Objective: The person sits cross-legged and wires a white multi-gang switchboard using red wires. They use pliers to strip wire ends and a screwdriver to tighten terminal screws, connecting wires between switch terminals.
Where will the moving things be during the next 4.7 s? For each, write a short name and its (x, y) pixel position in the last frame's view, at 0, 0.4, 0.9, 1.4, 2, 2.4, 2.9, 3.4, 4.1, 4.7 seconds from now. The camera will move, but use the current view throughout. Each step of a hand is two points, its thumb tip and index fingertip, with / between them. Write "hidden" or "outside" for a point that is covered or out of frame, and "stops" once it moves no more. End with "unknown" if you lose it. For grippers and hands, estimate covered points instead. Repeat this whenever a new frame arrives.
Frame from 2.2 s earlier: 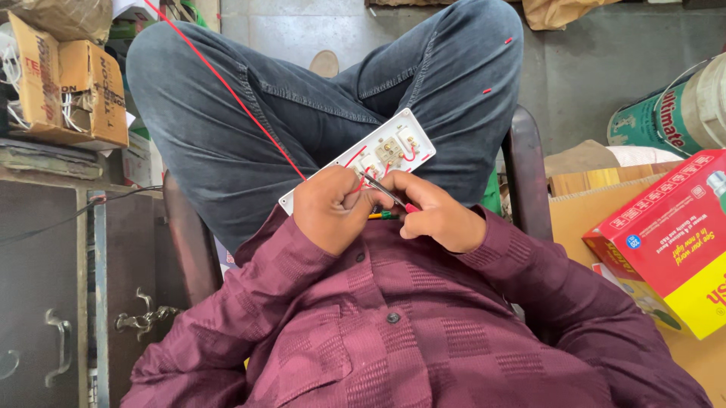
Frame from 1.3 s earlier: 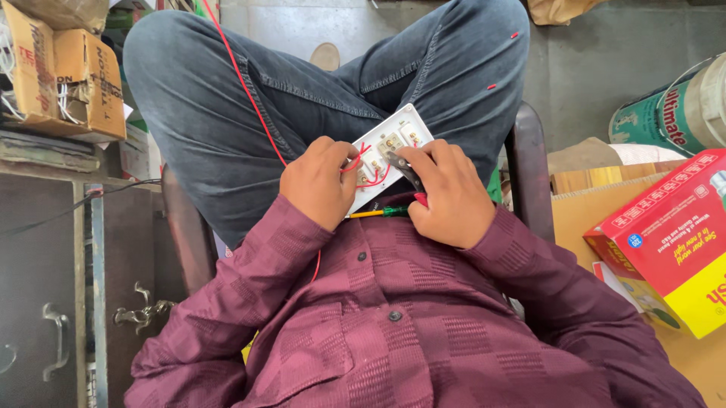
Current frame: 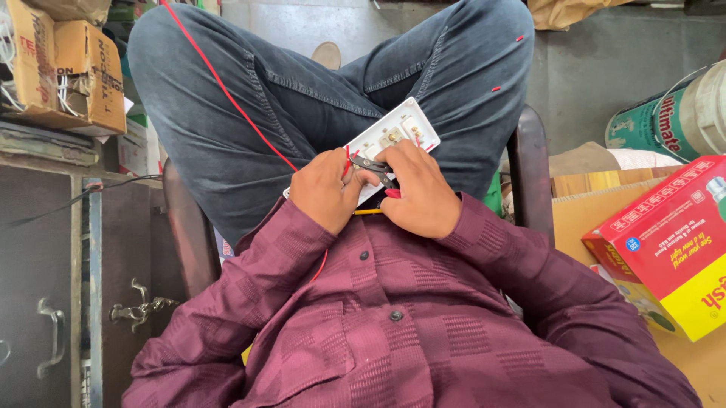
red-handled wire stripper pliers: (387, 178) (417, 173) (416, 193) (432, 160) stops
long red wire: (225, 88) (210, 87) (231, 89) (245, 101) (235, 99) (249, 113) (245, 81) (361, 73) (465, 67) (369, 73)
left hand: (372, 174)/(346, 170) (378, 172)/(347, 166) (368, 184)/(366, 179) (370, 221)/(369, 210) (369, 223)/(376, 212) (385, 256)/(390, 250) (338, 165)/(345, 152) (338, 154)/(331, 129) (313, 176)/(317, 169) (314, 183)/(324, 172)
right hand: (392, 199)/(382, 164) (415, 192)/(406, 154) (395, 197)/(398, 167) (387, 198)/(395, 200) (402, 215)/(400, 189) (417, 256)/(415, 246) (415, 180)/(411, 173) (397, 150)/(395, 141) (422, 154)/(424, 148) (339, 177)/(341, 168)

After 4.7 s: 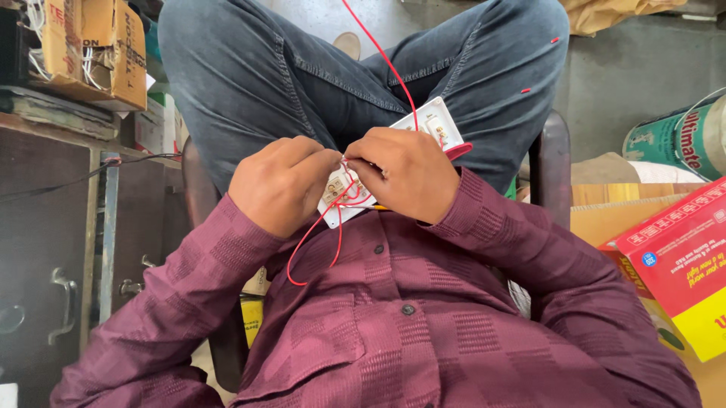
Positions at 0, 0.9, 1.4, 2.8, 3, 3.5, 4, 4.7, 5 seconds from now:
long red wire: (389, 62) (358, 69) (370, 63) (393, 69) (376, 53) (375, 53) (324, 63) (296, 76) (296, 83)
left hand: (325, 170)/(335, 161) (334, 172)/(334, 153) (335, 173)/(334, 159) (342, 176)/(337, 161) (337, 171)/(346, 155) (339, 180)/(331, 151) (348, 164)/(340, 168) (385, 167)/(381, 165) (384, 177)/(382, 172)
right hand: (350, 167)/(353, 158) (350, 173)/(347, 163) (353, 173)/(351, 163) (366, 167)/(364, 157) (364, 164)/(364, 155) (365, 164)/(363, 154) (361, 168)/(350, 161) (401, 160)/(399, 158) (405, 163)/(399, 159)

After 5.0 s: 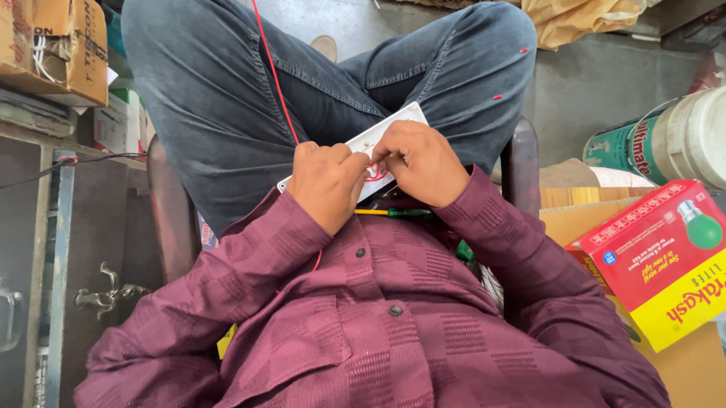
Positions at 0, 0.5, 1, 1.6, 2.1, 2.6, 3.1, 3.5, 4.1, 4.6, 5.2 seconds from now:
green and yellow screwdriver: (383, 212) (383, 212) (383, 212) (383, 212) (383, 212) (383, 212) (383, 212) (383, 212) (387, 211) (424, 205) (405, 151)
left hand: (367, 175)/(364, 170) (357, 172)/(355, 171) (360, 175)/(362, 169) (365, 170)/(356, 172) (364, 171)/(356, 171) (367, 173)/(356, 171) (367, 168)/(354, 170) (371, 168)/(361, 168) (366, 168)/(371, 158) (373, 168)/(373, 141) (374, 166)/(384, 153)
right hand: (387, 161)/(382, 157) (396, 149)/(397, 139) (391, 159)/(395, 150) (388, 159)/(379, 152) (376, 163)/(386, 163) (386, 161)/(382, 156) (422, 175)/(410, 168) (411, 154)/(414, 142) (409, 224)/(402, 207) (455, 213)/(440, 196) (449, 157)/(445, 145)

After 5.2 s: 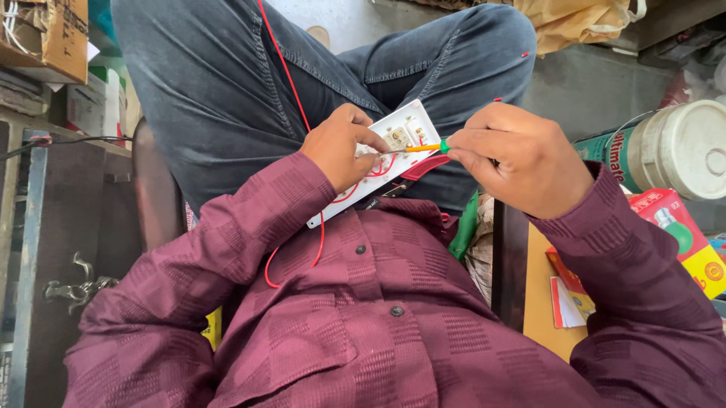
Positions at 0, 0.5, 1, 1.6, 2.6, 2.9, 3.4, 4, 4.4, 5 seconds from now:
white multi-gang switchboard: (365, 162) (368, 164) (364, 164) (366, 165) (367, 173) (367, 177) (368, 174) (366, 177) (368, 178) (384, 172)
red-handled wire stripper pliers: (413, 177) (413, 177) (413, 177) (413, 177) (419, 184) (428, 188) (510, 135) (459, 173) (453, 166) (459, 167)
green and yellow screwdriver: (433, 147) (413, 145) (399, 143) (403, 152) (402, 214) stops
long red wire: (285, 66) (283, 63) (283, 61) (277, 54) (349, 9) (340, 13) (345, 13) (351, 9) (360, 14) (323, 2)
left hand: (375, 162)/(385, 149) (373, 164)/(385, 150) (368, 164)/(383, 149) (364, 164)/(378, 153) (404, 126)/(408, 123) (409, 130)/(415, 125) (410, 123)/(412, 119) (417, 122)/(418, 116) (425, 126)/(425, 118) (439, 101)/(440, 90)
right hand: (458, 155)/(455, 144) (440, 156)/(439, 140) (421, 139)/(423, 126) (417, 155)/(420, 144) (430, 194)/(424, 179) (440, 191)/(430, 176) (517, 152)/(526, 120) (465, 192)/(443, 154) (457, 188)/(438, 155) (463, 186)/(448, 158)

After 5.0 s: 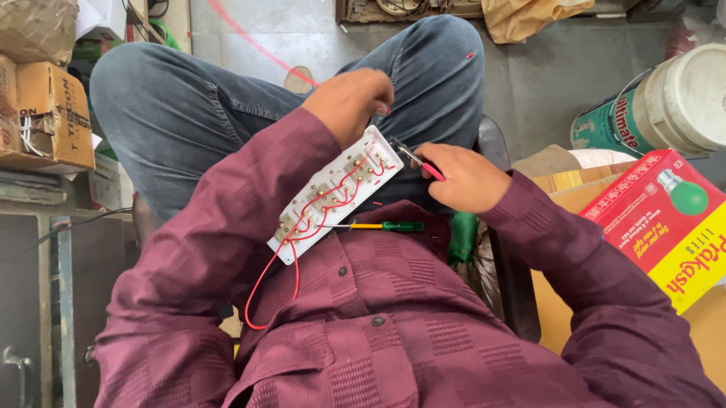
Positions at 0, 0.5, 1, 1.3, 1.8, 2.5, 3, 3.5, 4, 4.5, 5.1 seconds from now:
red-handled wire stripper pliers: (425, 167) (416, 176) (405, 167) (401, 175) (401, 180) (399, 209) stops
long red wire: (261, 49) (192, 98) (201, 93) (204, 95) (221, 90) (163, 82) (174, 98) (129, 102) (195, 98) (212, 96) (245, 87)
left hand: (391, 110)/(390, 100) (373, 162)/(372, 154) (363, 158)/(365, 155) (385, 170)/(360, 170) (378, 160)/(352, 165) (322, 165)/(315, 154) (316, 171)/(305, 175) (316, 178)/(311, 147) (340, 149)/(331, 146) (363, 158)/(360, 152) (361, 158)/(358, 157)
right hand: (435, 184)/(416, 160) (418, 194)/(409, 148) (411, 183)/(397, 146) (406, 193)/(394, 156) (404, 208)/(388, 167) (342, 169)/(327, 153) (327, 174)/(341, 167) (333, 169)/(348, 162) (350, 155)/(349, 151) (378, 140)/(378, 139) (381, 131)/(378, 124)

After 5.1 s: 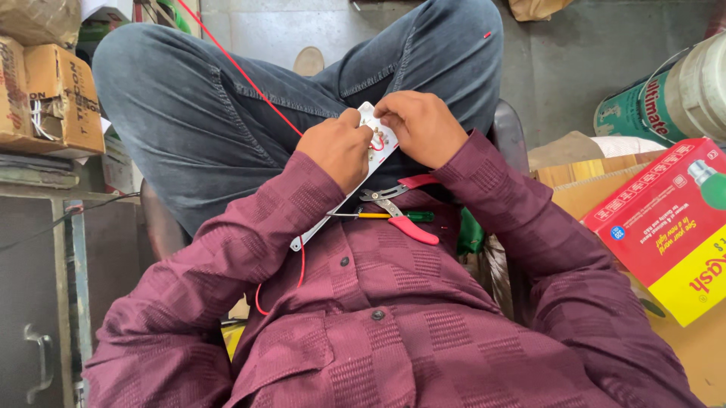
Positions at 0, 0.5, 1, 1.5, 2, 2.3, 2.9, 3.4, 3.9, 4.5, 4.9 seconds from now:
white multi-gang switchboard: (335, 177) (335, 178) (336, 178) (336, 180) (336, 182) (338, 182) (338, 184) (337, 186) (333, 186) (310, 179) (309, 179)
green and yellow screwdriver: (386, 215) (386, 215) (386, 215) (386, 215) (386, 215) (386, 215) (386, 215) (386, 215) (373, 215) (408, 152) (414, 129)
long red wire: (242, 71) (221, 74) (235, 76) (224, 76) (228, 75) (226, 77) (234, 67) (234, 66) (229, 71) (226, 65) (222, 63)
left hand: (363, 147)/(359, 146) (363, 148)/(357, 147) (365, 152)/(359, 149) (368, 154)/(362, 151) (371, 147)/(367, 143) (376, 145)/(369, 141) (374, 149)/(381, 127) (375, 153)/(384, 137) (369, 154)/(366, 140) (334, 131)/(351, 118) (337, 133)/(356, 125)
right hand: (384, 120)/(381, 112) (387, 121)/(383, 113) (387, 122)/(384, 115) (386, 136)/(389, 128) (389, 137)/(383, 131) (390, 134)/(386, 124) (411, 168)/(409, 160) (404, 167)/(405, 158) (380, 222)/(373, 211) (406, 151)/(396, 148) (431, 155)/(416, 130)

